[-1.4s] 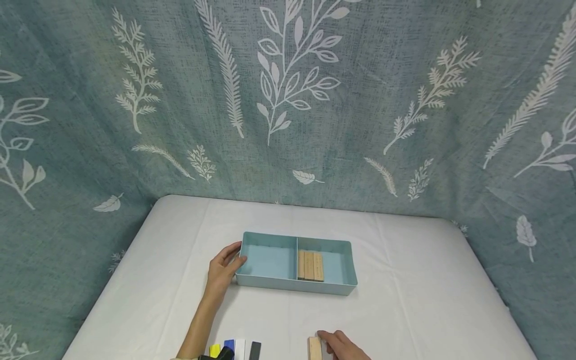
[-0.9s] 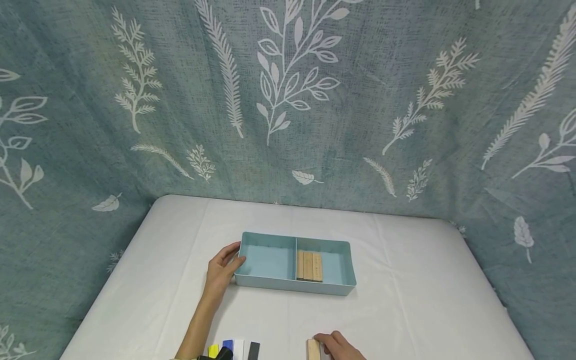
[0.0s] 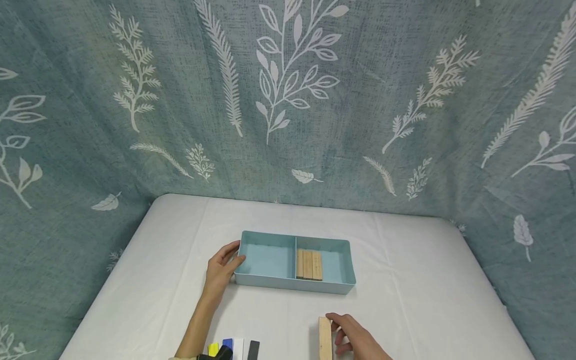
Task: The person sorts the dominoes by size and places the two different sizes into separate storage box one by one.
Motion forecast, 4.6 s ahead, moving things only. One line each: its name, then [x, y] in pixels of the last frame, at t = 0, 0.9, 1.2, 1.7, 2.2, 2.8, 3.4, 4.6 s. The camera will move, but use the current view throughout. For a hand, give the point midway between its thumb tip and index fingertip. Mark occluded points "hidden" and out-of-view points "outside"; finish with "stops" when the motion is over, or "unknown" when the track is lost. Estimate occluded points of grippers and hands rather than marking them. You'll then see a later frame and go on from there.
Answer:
large wooden domino block: [325, 338] [336, 272] [332, 259] [328, 260] [326, 264] stops
right hand: [331, 332] [343, 269] [340, 257] [335, 258] [333, 262] [332, 263] [332, 262] [326, 258]

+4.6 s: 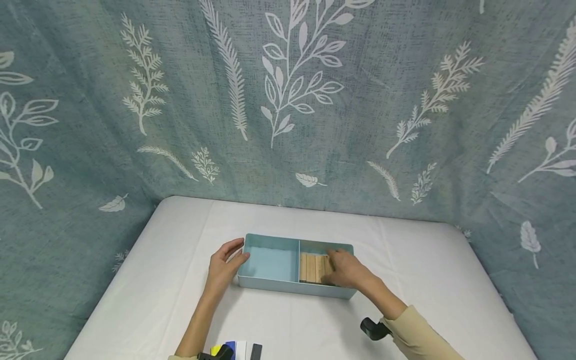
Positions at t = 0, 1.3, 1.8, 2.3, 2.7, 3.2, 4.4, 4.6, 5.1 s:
small yellow domino: [216, 350] [216, 350] [216, 350] [216, 350] [217, 351] [216, 352] [228, 331] [240, 314] [270, 274]
left hand: [254, 244] [235, 327] [232, 349] [232, 348] [232, 352] [234, 354] [242, 325] [252, 310] [280, 273]
right hand: [330, 262] [358, 248] [356, 254] stops

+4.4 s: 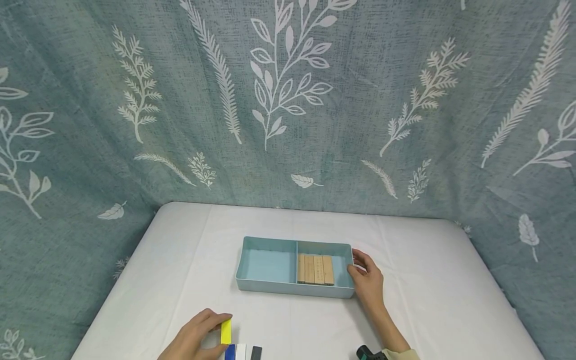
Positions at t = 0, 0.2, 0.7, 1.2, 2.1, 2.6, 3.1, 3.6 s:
small yellow domino: [226, 332] [237, 315] [266, 275] [283, 257] [291, 265] stops
left hand: [240, 326] [249, 311] [276, 274] [292, 256] [299, 262] [300, 264] [298, 263] [287, 264]

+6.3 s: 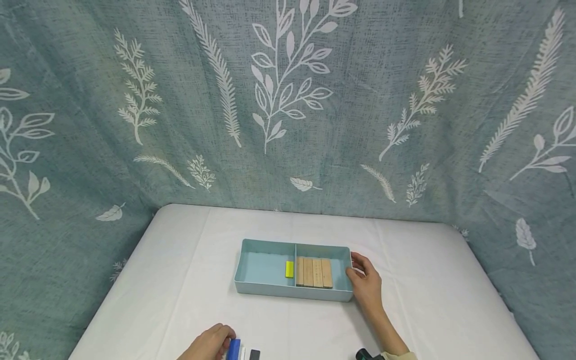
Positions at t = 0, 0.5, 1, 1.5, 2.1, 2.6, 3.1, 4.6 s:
small blue domino: [234, 350] [253, 310] [267, 270] [274, 263] [283, 267] stops
left hand: [246, 343] [261, 308] [273, 268] [282, 260] [289, 265] [290, 266] [290, 267] [267, 287]

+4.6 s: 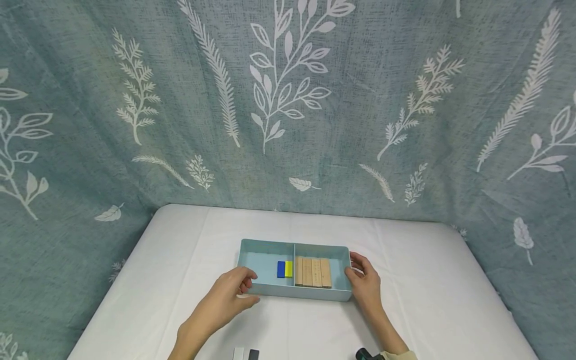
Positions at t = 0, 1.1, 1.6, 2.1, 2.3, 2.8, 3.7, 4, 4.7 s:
small white domino: [239, 354] [239, 354] [239, 352] [240, 350] [240, 347] [243, 326] [272, 266] [276, 263] [274, 269]

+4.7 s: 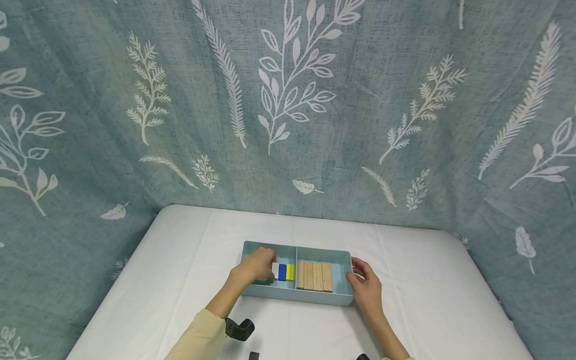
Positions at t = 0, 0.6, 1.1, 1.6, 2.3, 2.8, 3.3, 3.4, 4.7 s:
left hand: [283, 268] [283, 267] [282, 266] [283, 265] [281, 265] [259, 299] [247, 337] [251, 340] [267, 354]

